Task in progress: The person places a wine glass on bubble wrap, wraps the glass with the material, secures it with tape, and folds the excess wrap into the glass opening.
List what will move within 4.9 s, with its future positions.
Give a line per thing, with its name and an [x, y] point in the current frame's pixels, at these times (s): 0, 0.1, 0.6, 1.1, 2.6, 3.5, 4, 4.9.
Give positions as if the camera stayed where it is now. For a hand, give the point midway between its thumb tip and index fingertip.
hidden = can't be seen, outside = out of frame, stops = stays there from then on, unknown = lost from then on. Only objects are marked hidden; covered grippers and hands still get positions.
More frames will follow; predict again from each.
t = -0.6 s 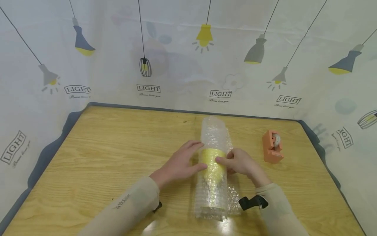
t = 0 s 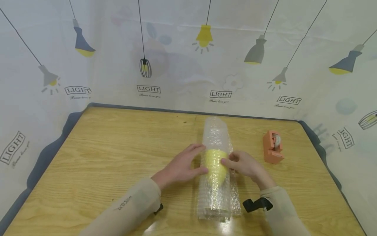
yellow wine glass: [216, 168] [215, 169] [206, 167] [206, 168] [213, 170] [211, 169] [203, 168] [205, 168]
clear bubble wrap sheet: [216, 170] [216, 170] [205, 170] [206, 170] [211, 172] [210, 170] [203, 171] [204, 171]
left hand: [207, 155] [207, 155] [201, 154] [203, 155] [215, 158] [204, 156] [199, 157] [206, 158]
right hand: [222, 159] [221, 160] [213, 160] [215, 161] [214, 165] [214, 163] [207, 162] [216, 160]

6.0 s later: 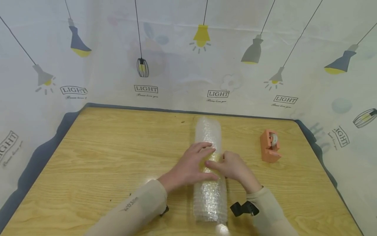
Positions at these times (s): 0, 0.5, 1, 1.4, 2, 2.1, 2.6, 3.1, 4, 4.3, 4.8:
yellow wine glass: [210, 169] [210, 168] [204, 168] [203, 168] [204, 168] [206, 168] [209, 169] stops
left hand: [216, 161] [204, 161] [200, 160] [202, 161] [208, 161] [209, 162] [214, 162] [206, 160] [206, 160] [209, 160] [213, 160]
right hand: [212, 162] [214, 161] [209, 159] [210, 159] [215, 154] [214, 154] [214, 154] [214, 156] [215, 157] [217, 157] [218, 155]

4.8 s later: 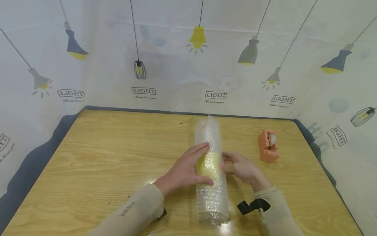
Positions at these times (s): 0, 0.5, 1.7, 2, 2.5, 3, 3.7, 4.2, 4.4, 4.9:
piece of clear tape: hidden hidden hidden hidden hidden [273, 146] [274, 153] [273, 157] [272, 157] [272, 160]
right hand: [217, 156] [217, 158] [268, 149] [265, 150] [264, 149] [271, 146] [273, 154] [267, 158] stops

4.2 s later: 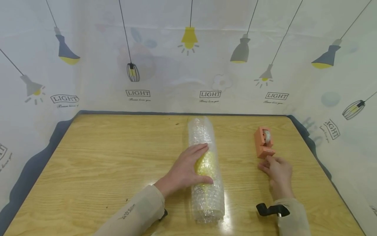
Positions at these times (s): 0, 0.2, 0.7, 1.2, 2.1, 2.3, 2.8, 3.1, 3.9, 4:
piece of clear tape: [269, 153] [268, 153] [268, 156] [264, 159] [228, 160] [222, 159] [210, 159] [208, 159] [205, 161] [205, 161]
right hand: [263, 155] [262, 154] [263, 156] [258, 159] [227, 160] [222, 159] [211, 160] stops

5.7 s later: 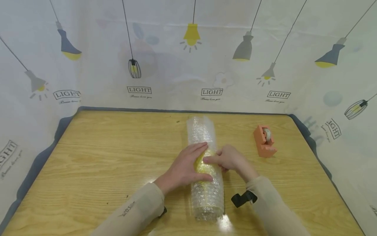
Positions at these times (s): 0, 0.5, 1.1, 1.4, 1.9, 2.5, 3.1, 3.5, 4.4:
yellow wine glass: [205, 167] [204, 166] [204, 166] [203, 166] [203, 166] [204, 166] [201, 160] [199, 156] [195, 149]
clear bubble wrap sheet: [205, 168] [204, 168] [204, 168] [204, 168] [204, 168] [204, 167] [202, 155] [200, 145] [199, 134]
right hand: [211, 160] [214, 160] [214, 160] [212, 160] [210, 156] [208, 154] [206, 147] [205, 141] [204, 143]

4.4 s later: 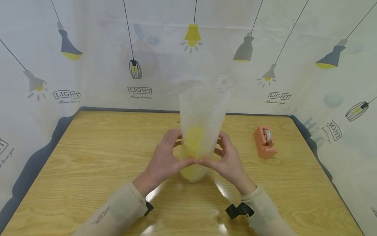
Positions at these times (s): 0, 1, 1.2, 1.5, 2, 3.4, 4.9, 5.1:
clear bubble wrap sheet: [200, 134] [198, 134] [198, 134] [198, 134] [197, 137] [198, 142] [196, 146] [196, 148]
left hand: [193, 146] [195, 140] [194, 139] [193, 138] [191, 138] [194, 140] [191, 149] [191, 150]
right hand: [204, 144] [207, 142] [208, 139] [207, 137] [204, 138] [204, 140] [204, 134] [205, 136]

